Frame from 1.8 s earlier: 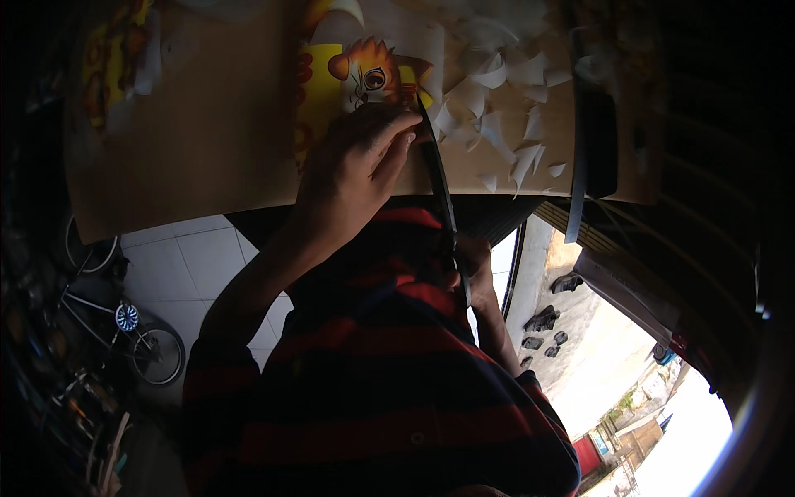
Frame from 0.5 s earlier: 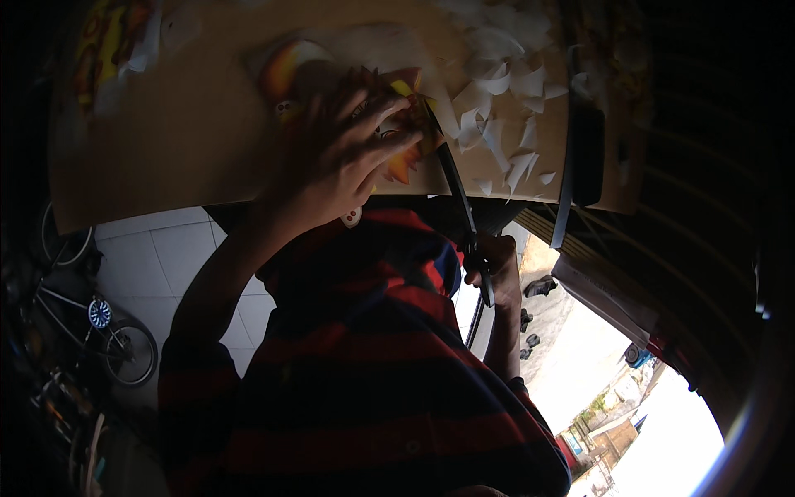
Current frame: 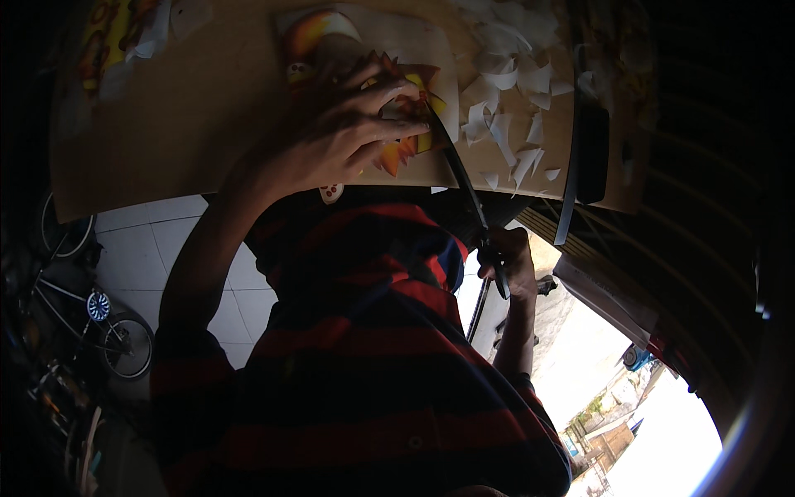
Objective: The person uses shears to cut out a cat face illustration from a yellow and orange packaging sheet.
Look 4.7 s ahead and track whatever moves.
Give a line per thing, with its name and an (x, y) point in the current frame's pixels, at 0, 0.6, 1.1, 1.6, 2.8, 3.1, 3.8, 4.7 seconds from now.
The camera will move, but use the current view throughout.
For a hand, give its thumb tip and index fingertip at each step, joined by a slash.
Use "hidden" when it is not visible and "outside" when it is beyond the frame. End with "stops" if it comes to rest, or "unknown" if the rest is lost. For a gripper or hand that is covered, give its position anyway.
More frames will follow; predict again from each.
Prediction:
large black shears: (472, 201) (465, 204) (475, 207) (469, 203) (450, 202) (458, 180) (470, 221) (447, 222)
yellow and orange cat illustration sheet: (360, 102) (361, 105) (362, 105) (360, 104) (358, 135) (363, 135) (348, 126) (350, 123)
left hand: (381, 152)/(420, 132) (370, 144)/(417, 131) (385, 144)/(413, 133) (399, 124)/(429, 102) (408, 178)/(430, 130) (387, 175)/(431, 143) (369, 154)/(416, 91) (388, 156)/(409, 137)
right hand: (475, 279)/(475, 245) (456, 282)/(468, 246) (471, 283)/(485, 239) (467, 265)/(473, 244) (430, 260)/(433, 247) (446, 230)/(453, 229) (475, 304)/(459, 277) (470, 300)/(451, 272)

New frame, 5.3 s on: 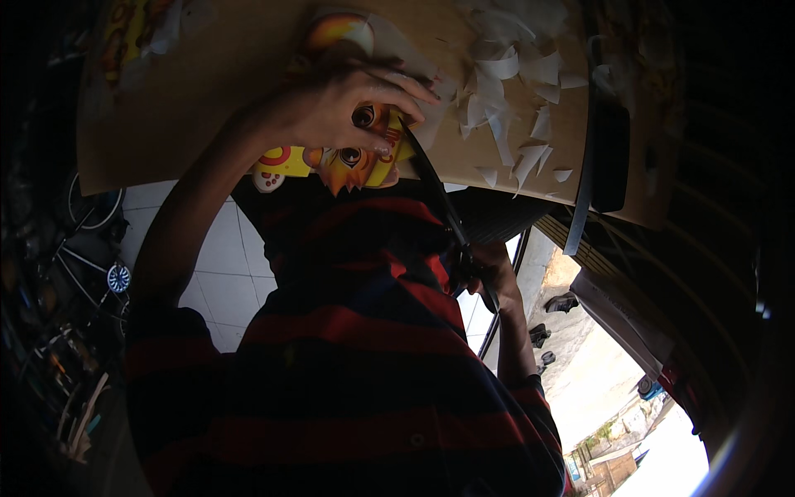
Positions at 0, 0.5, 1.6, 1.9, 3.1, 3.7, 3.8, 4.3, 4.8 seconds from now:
large black shears: (452, 219) (453, 222) (449, 217) (448, 217) (454, 228) (461, 228) (461, 228) (467, 219) (478, 199)
yellow and orange cat illustration sheet: (345, 114) (346, 114) (347, 115) (347, 116) (388, 152) stops
left hand: (382, 143)/(414, 122) (380, 144)/(414, 122) (378, 146)/(419, 122) (378, 147)/(419, 123) (428, 177)/(435, 107) (424, 177)/(432, 123) (423, 178)/(432, 129) (418, 175)/(432, 128) (417, 176)/(433, 130)
right hand: (460, 292)/(453, 265) (462, 295)/(452, 270) (451, 290)/(448, 265) (442, 280)/(445, 264) (441, 286)/(428, 254) (433, 277)/(439, 256) (437, 265)/(442, 258) (447, 268)/(455, 256) (463, 255)/(476, 240)

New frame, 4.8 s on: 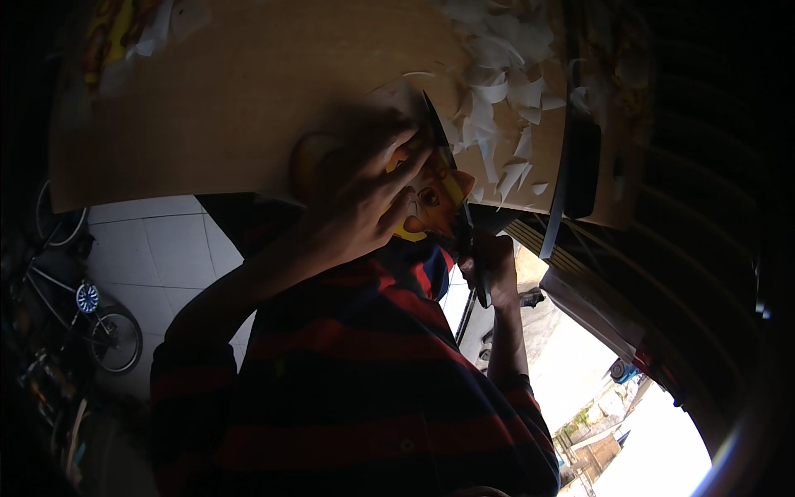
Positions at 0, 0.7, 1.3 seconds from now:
yellow and orange cat illustration sheet: (379, 171) (340, 158) (323, 68)
left hand: (411, 193)/(429, 150) (390, 173)/(388, 119) (365, 52)/(421, 37)
right hand: (451, 264)/(459, 249) (464, 286)/(469, 284) (445, 261)/(455, 238)

